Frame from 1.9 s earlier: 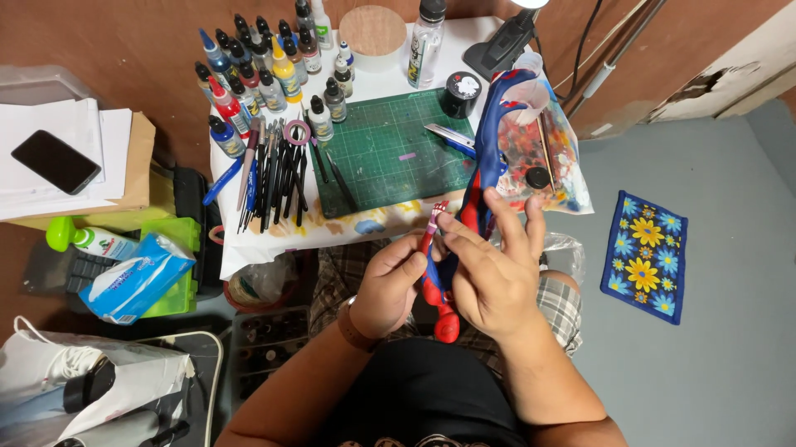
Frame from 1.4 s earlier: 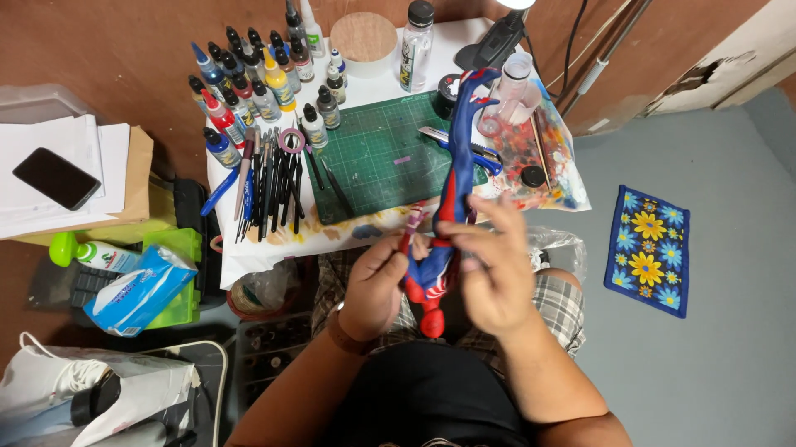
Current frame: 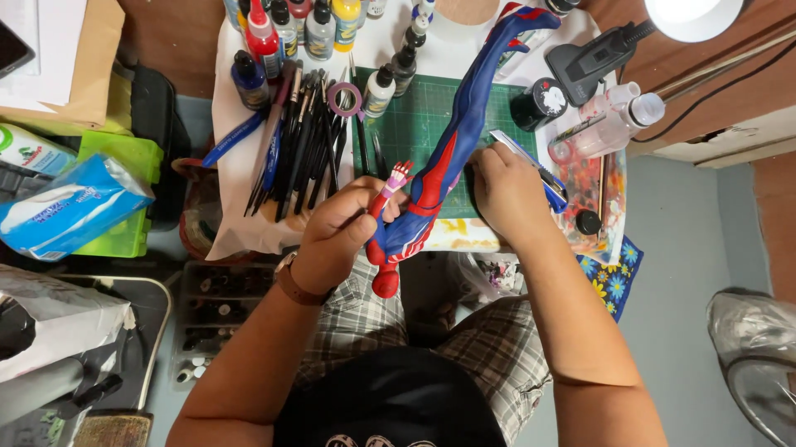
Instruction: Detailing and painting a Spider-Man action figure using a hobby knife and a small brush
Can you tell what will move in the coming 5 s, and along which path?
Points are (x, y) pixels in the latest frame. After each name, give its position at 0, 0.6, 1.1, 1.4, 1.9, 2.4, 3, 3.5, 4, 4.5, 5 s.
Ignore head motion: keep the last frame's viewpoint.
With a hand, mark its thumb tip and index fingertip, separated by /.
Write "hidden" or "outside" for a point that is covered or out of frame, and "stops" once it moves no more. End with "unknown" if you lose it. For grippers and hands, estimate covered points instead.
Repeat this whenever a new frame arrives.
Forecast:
red and blue Spider-Man figure: (429, 189) (428, 186) (428, 187) (426, 187) (427, 187) (427, 187) (434, 195) (539, 268) (550, 316) (534, 302) (539, 317)
thin purple tape strip: hidden hidden hidden hidden hidden hidden (496, 187) (611, 355) (607, 375) (568, 350) (569, 353)
left hand: (372, 216)/(391, 222) (369, 213)/(386, 221) (371, 210)/(387, 220) (371, 211)/(387, 219) (372, 211)/(387, 221) (374, 212)/(391, 221) (384, 219)/(396, 227) (529, 341)/(515, 318) (539, 386)/(523, 385) (529, 365)/(511, 370) (534, 379)/(517, 391)
right hand: (477, 166)/(477, 165) (478, 165)/(478, 164) (474, 161)/(482, 163) (476, 159)/(484, 161) (477, 163)/(479, 160) (468, 165)/(478, 155) (508, 190)/(503, 191) (618, 352)/(619, 350) (625, 381)/(609, 381) (583, 349)/(577, 356) (585, 357)/(579, 360)

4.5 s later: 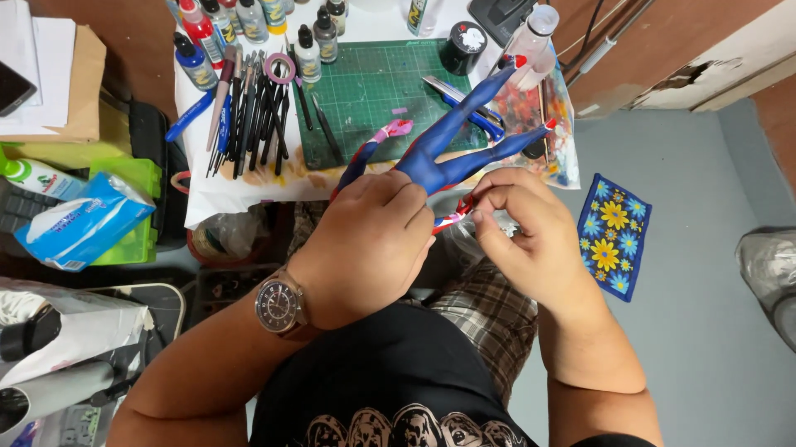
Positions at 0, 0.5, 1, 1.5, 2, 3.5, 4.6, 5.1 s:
red and blue Spider-Man figure: (422, 169) (419, 173) (417, 173) (422, 173) (430, 179) (445, 189) (336, 146) (305, 149)
thin purple tape strip: (469, 214) (468, 215) (469, 215) (473, 217) (486, 215) hidden hidden hidden
left hand: (431, 228)/(415, 233) (425, 228)/(417, 244) (423, 224)/(417, 244) (429, 226)/(422, 242) (443, 243)/(421, 244) (431, 250)/(424, 240) (324, 210)/(319, 195) (272, 206)/(278, 200)
right hand: (480, 208)/(478, 218) (480, 212)/(479, 219) (478, 215)/(480, 218) (482, 218)/(486, 222) (501, 213)/(503, 215) (490, 222)/(481, 211) (503, 169)/(500, 164) (427, 108)/(425, 102)

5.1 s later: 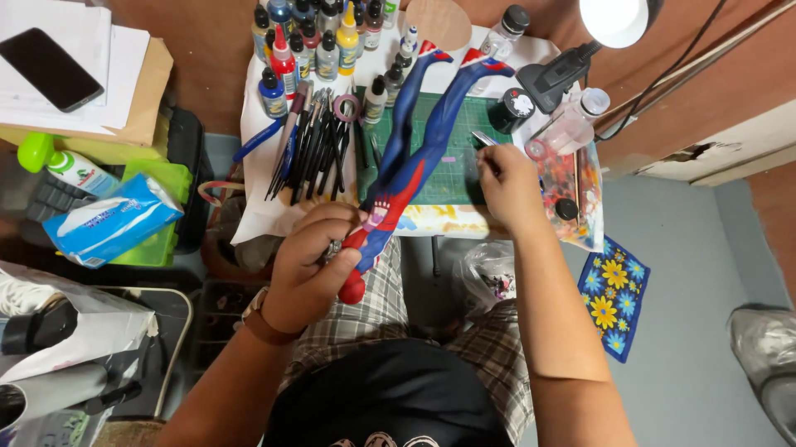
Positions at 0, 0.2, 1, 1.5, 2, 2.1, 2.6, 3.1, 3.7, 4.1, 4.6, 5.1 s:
red and blue Spider-Man figure: (393, 199) (386, 193) (417, 201) (417, 173) stops
blue utility knife: (488, 142) (488, 146) (500, 153) (491, 155) (489, 156) (490, 155) (490, 155) (489, 155) (489, 152) (506, 151) stops
left hand: (356, 248)/(357, 242) (356, 242)/(356, 241) (374, 216)/(382, 224) (364, 174)/(377, 187) (369, 176)/(381, 187) stops
right hand: (480, 163)/(479, 158) (486, 157)/(490, 144) (511, 166)/(507, 145) (502, 165)/(495, 148) (499, 163)/(493, 147) (499, 163)/(493, 147) (498, 163)/(491, 148) (499, 163)/(491, 148) (499, 161)/(493, 146) (463, 164)/(462, 161) (460, 159)/(458, 156) (459, 157)/(464, 157)

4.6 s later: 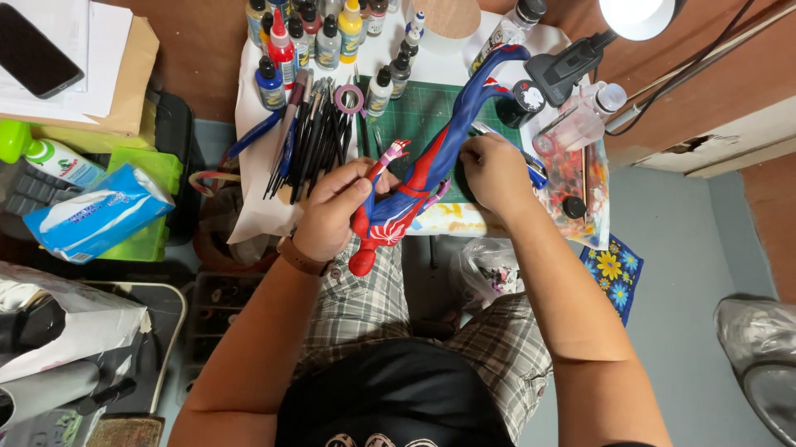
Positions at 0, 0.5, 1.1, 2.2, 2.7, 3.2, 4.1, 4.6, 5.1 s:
blue utility knife: (522, 159) (522, 159) (522, 159) hidden hidden hidden (507, 152) stops
right hand: (465, 155)/(463, 151) (464, 153)/(469, 152) (465, 155)/(464, 152) (467, 152)/(467, 147) (456, 158)/(466, 151) (468, 147)/(469, 142) (523, 175)/(517, 152) (520, 177)/(516, 154) (516, 174)/(515, 156)

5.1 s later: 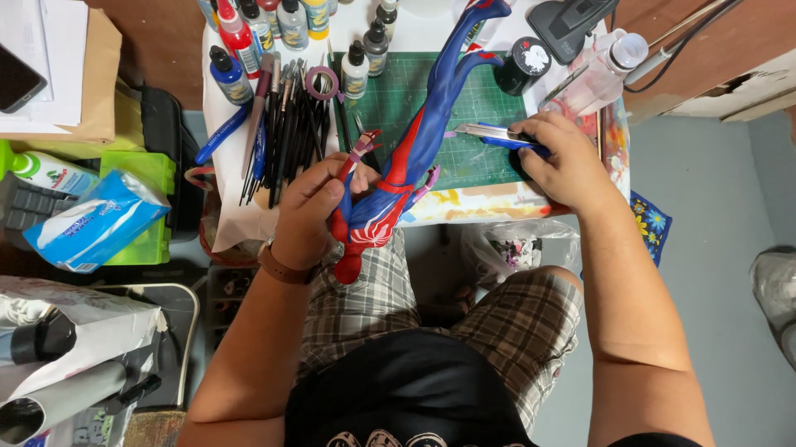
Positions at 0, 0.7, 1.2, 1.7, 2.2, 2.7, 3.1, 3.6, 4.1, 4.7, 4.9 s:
red and blue Spider-Man figure: (403, 169) (402, 170) (401, 171) (399, 171) (396, 173) (395, 172) (392, 172) (392, 172) (404, 181) (509, 248) (524, 231)
blue utility knife: (500, 135) (499, 137) (495, 108) (502, 117) stops
thin purple tape strip: hidden hidden hidden hidden hidden hidden hidden hidden (493, 173) (545, 268) (531, 253)
left hand: (341, 180)/(358, 194) (342, 181)/(358, 194) (343, 184)/(359, 194) (340, 180)/(359, 189) (339, 181)/(357, 191) (339, 184)/(357, 193) (338, 185)/(358, 193) (337, 185)/(357, 194) (352, 194)/(369, 203) (453, 256)/(461, 266) (469, 250)/(481, 256)
right hand: (517, 151)/(515, 131) (519, 152)/(514, 131) (508, 129)/(505, 116) (470, 148)/(462, 137) (472, 144)/(464, 136) (473, 140)/(465, 133) (462, 136)/(463, 137) (465, 133)/(471, 134) (509, 168)/(499, 168) (558, 263)/(560, 264) (548, 251)/(547, 254)

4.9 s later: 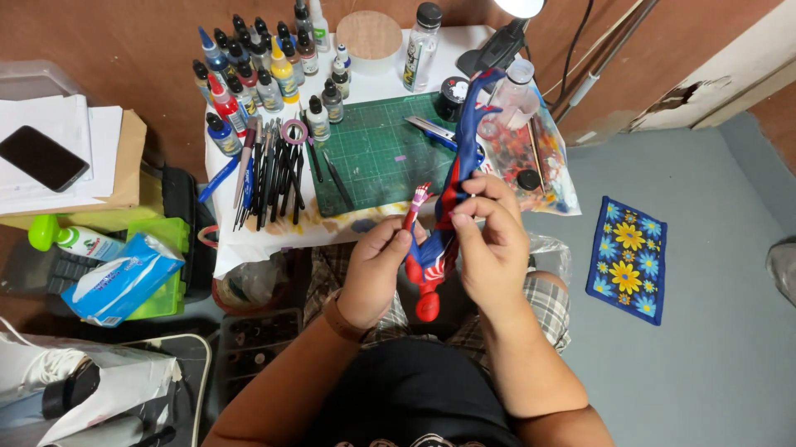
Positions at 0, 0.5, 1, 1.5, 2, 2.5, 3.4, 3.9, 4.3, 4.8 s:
red and blue Spider-Man figure: (450, 209) (450, 187) (454, 182) (455, 181) (452, 180) (452, 181) (453, 177) (441, 176) (446, 177) (445, 158)
thin purple tape strip: (446, 216) (432, 195) (432, 195) (430, 196) (427, 197) (426, 197) (428, 195) (420, 192) (420, 196) (414, 197)
left hand: (409, 230)/(422, 235) (419, 223)/(429, 222) (422, 218)/(431, 218) (421, 218)/(432, 218) (421, 219)/(430, 218) (421, 220)/(431, 219) (410, 213)/(418, 191) (407, 197)/(418, 191) (406, 197)/(415, 188) (413, 199)/(419, 188)
right hand: (458, 212)/(459, 215) (443, 196)/(447, 196) (440, 197)/(443, 194) (436, 196)/(439, 192) (434, 197)/(435, 194) (432, 197)/(433, 195) (443, 194)/(445, 191) (432, 193)/(433, 189) (434, 194)/(433, 192) (422, 190)/(426, 196)

